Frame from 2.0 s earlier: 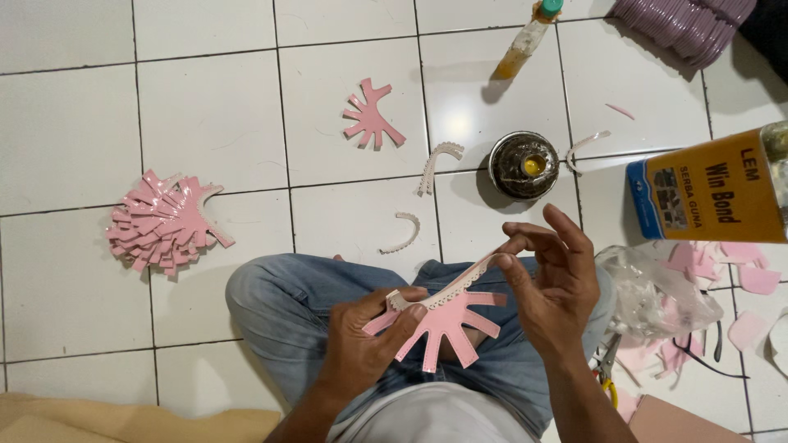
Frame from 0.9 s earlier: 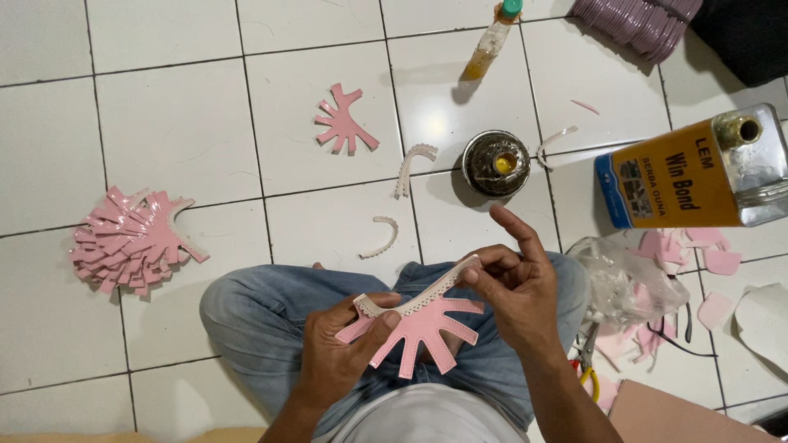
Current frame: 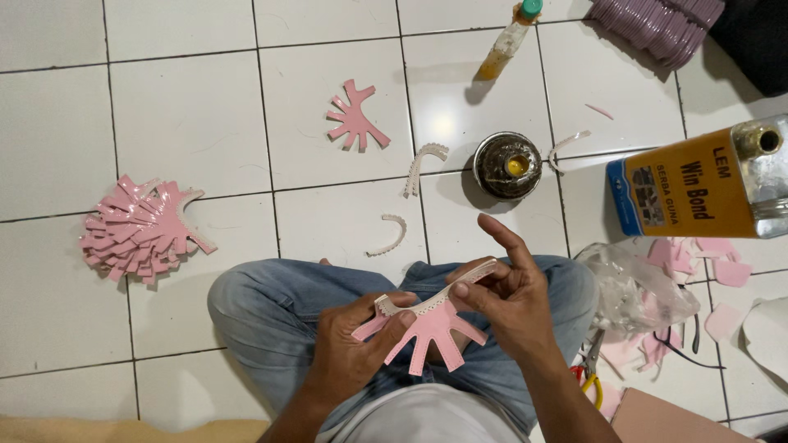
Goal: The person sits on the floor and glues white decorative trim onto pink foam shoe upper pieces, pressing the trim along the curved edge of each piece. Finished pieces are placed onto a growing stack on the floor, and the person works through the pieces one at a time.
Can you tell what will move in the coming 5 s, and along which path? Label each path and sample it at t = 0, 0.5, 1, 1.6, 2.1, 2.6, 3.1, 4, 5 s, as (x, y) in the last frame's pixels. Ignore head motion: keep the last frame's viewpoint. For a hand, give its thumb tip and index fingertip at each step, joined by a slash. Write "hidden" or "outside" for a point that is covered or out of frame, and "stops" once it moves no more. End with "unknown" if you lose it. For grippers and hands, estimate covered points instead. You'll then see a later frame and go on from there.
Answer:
pink shoe upper with white lace trim: (430, 320) (430, 310) (427, 311) (421, 312) (426, 312) (420, 308) (412, 311) (422, 323) (427, 299)
left hand: (409, 315)/(408, 300) (416, 307)/(415, 301) (409, 304)/(410, 309) (397, 304)/(401, 312) (399, 303)/(402, 297) (398, 297)/(400, 289) (401, 286)/(399, 285) (408, 294)/(407, 297) (349, 270)/(391, 288)
right hand: (459, 286)/(483, 220) (448, 293)/(482, 218) (455, 283)/(482, 218) (475, 272)/(500, 216) (479, 273)/(503, 209) (448, 303)/(457, 233) (436, 297)/(455, 225) (417, 284)/(428, 216) (448, 270)/(475, 203)

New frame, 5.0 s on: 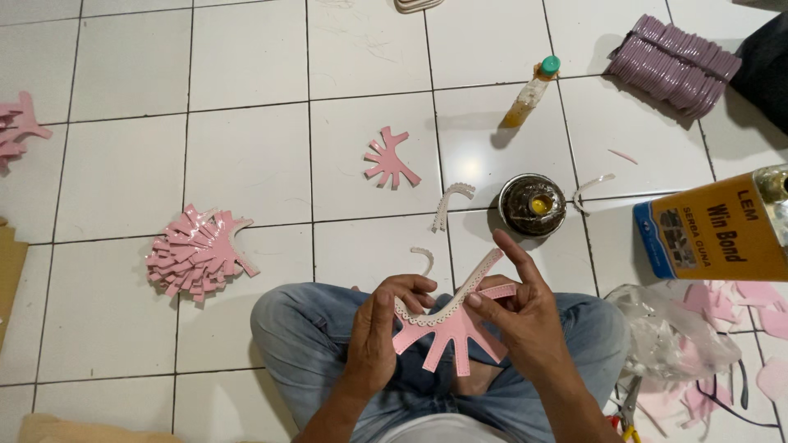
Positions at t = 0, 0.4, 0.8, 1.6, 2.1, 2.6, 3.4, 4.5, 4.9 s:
pink shoe upper with white lace trim: (451, 325) (452, 314) (454, 326) (453, 307) (459, 321) (461, 322) (469, 328) (444, 290) (417, 291)
left hand: (379, 290)/(417, 311) (422, 311)/(427, 297) (427, 319)/(429, 317) (426, 309)/(428, 305) (412, 306)/(429, 297) (429, 321)/(434, 307) (461, 307)/(451, 278) (405, 310)/(380, 265) (414, 300)/(411, 262)
right hand: (472, 298)/(499, 235) (476, 296)/(513, 232) (485, 298)/(522, 226) (486, 296)/(509, 232) (479, 301)/(500, 241) (475, 311)/(508, 243) (475, 305)/(517, 242) (513, 264)/(535, 229) (482, 323)/(495, 268)

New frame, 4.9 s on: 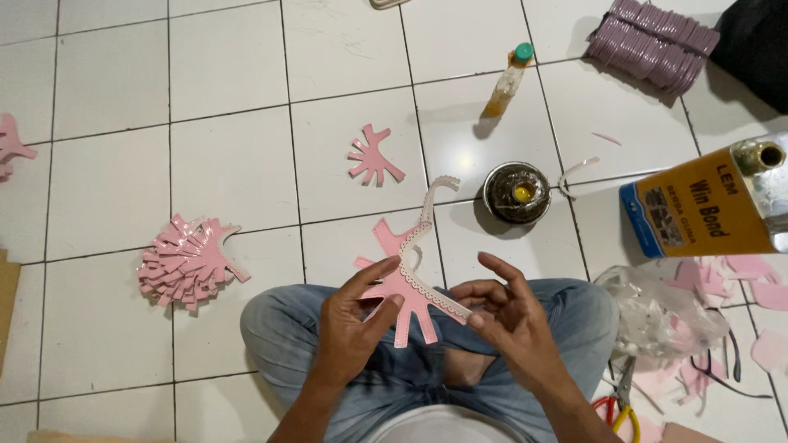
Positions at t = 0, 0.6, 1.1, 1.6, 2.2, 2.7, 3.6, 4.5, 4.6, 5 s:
pink shoe upper with white lace trim: (404, 285) (419, 295) (410, 292) (422, 308) (430, 324) (426, 267) (458, 313) (451, 314) stops
left hand: (400, 295)/(395, 258) (415, 296)/(416, 271) (405, 288)/(406, 264) (419, 314)/(418, 286) (423, 329)/(427, 301) (416, 311)/(394, 254) (422, 298)/(428, 290) (402, 275)/(412, 282) (402, 274)/(412, 283) (426, 302)/(428, 307)
right hand: (470, 314)/(480, 258) (447, 311)/(460, 256) (462, 325)/(471, 275) (457, 283)/(480, 219) (466, 286)/(491, 221) (505, 278)/(496, 228) (469, 289)/(505, 221) (465, 291)/(507, 218) (464, 291)/(504, 219) (479, 287)/(523, 217)

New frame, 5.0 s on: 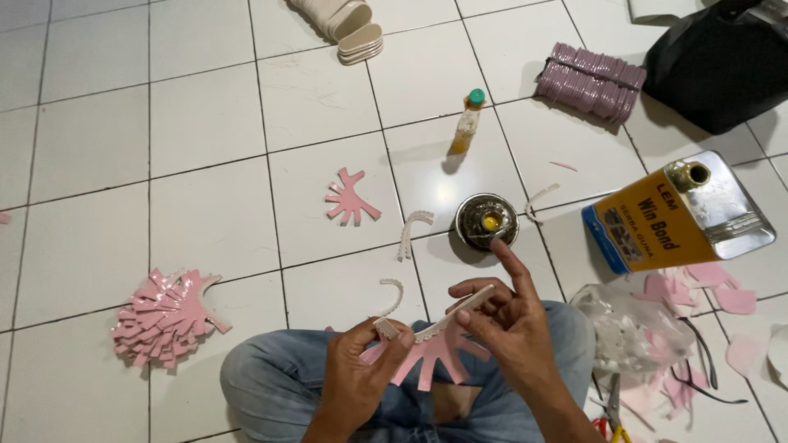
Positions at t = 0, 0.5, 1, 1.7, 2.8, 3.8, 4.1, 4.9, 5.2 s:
pink shoe upper with white lace trim: (432, 343) (436, 363) (439, 355) (439, 346) (420, 333) (435, 352) (414, 330) (407, 337) (390, 328)
left hand: (408, 335)/(411, 340) (407, 347)/(406, 353) (393, 332)/(405, 334) (387, 314)/(405, 330) (384, 312)/(403, 323) (399, 321)/(407, 324) (406, 323)/(414, 309) (409, 330)/(407, 330) (390, 321)/(391, 323)
right hand: (458, 315)/(493, 244) (488, 306)/(512, 245) (487, 302)/(502, 247) (474, 280)/(470, 254) (420, 338)/(455, 257) (478, 307)/(484, 248) (461, 312)/(480, 264) (448, 343)/(454, 285) (461, 338)/(467, 279)

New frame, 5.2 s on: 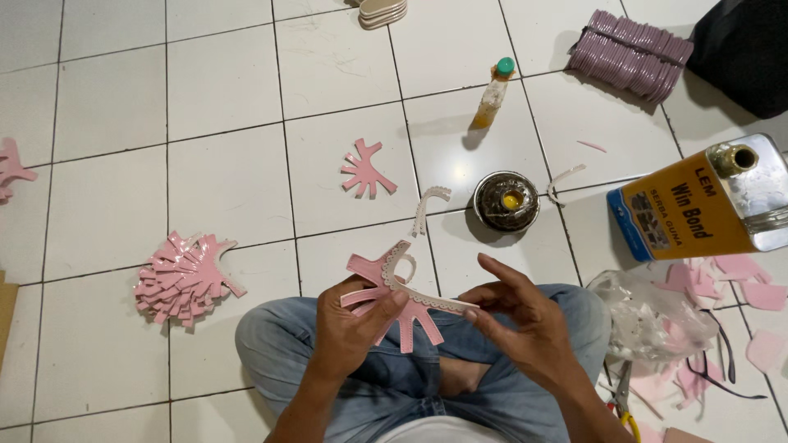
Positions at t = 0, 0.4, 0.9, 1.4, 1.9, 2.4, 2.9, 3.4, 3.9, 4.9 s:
pink shoe upper with white lace trim: (400, 302) (396, 298) (400, 303) (405, 309) (407, 310) (410, 330) (419, 326) (420, 326) (430, 320) (441, 330)
left hand: (400, 295)/(401, 296) (395, 292)/(394, 288) (398, 298)/(398, 296) (404, 300)/(405, 299) (404, 305)/(408, 296) (401, 319)/(420, 313) (393, 309)/(407, 310) (390, 305)/(404, 305) (389, 299)/(398, 300) (407, 300)/(407, 298)
right hand: (471, 316)/(482, 258) (471, 324)/(493, 260) (468, 316)/(487, 254) (455, 315)/(465, 265) (460, 314)/(468, 264) (463, 320)/(464, 273) (473, 301)/(483, 246) (481, 289)/(496, 236) (488, 277)/(501, 230) (456, 315)/(494, 239)

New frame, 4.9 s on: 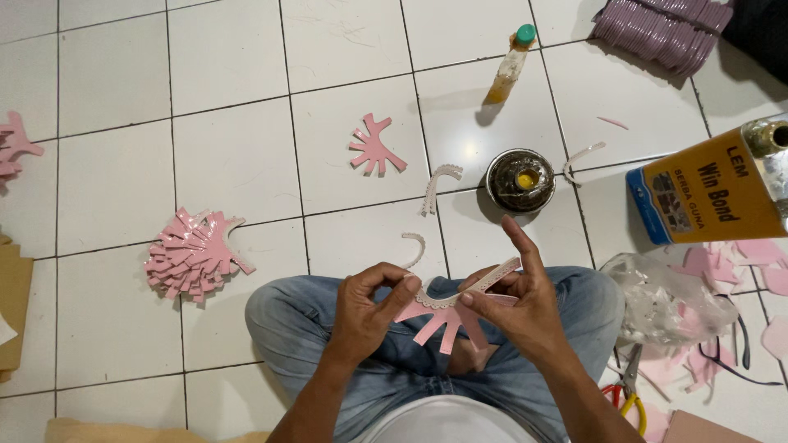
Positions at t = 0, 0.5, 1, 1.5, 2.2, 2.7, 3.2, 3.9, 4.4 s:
pink shoe upper with white lace trim: (449, 311) (448, 311) (448, 295) (447, 283) (452, 327) (457, 316) (452, 297) (426, 280) (397, 290)
left hand: (416, 282)/(416, 279) (415, 277)/(419, 284) (413, 283)/(419, 287) (418, 286)/(431, 276) (437, 338)/(410, 236) (437, 316)/(407, 245) (424, 298)/(435, 294) (407, 288)/(405, 276) (379, 290)/(381, 282)
right hand: (466, 297)/(506, 221) (464, 297)/(501, 221) (476, 292)/(504, 228) (447, 303)/(522, 232) (451, 338)/(486, 242) (452, 330)/(501, 236) (464, 300)/(512, 229) (470, 283)/(507, 233) (452, 263)/(469, 209)

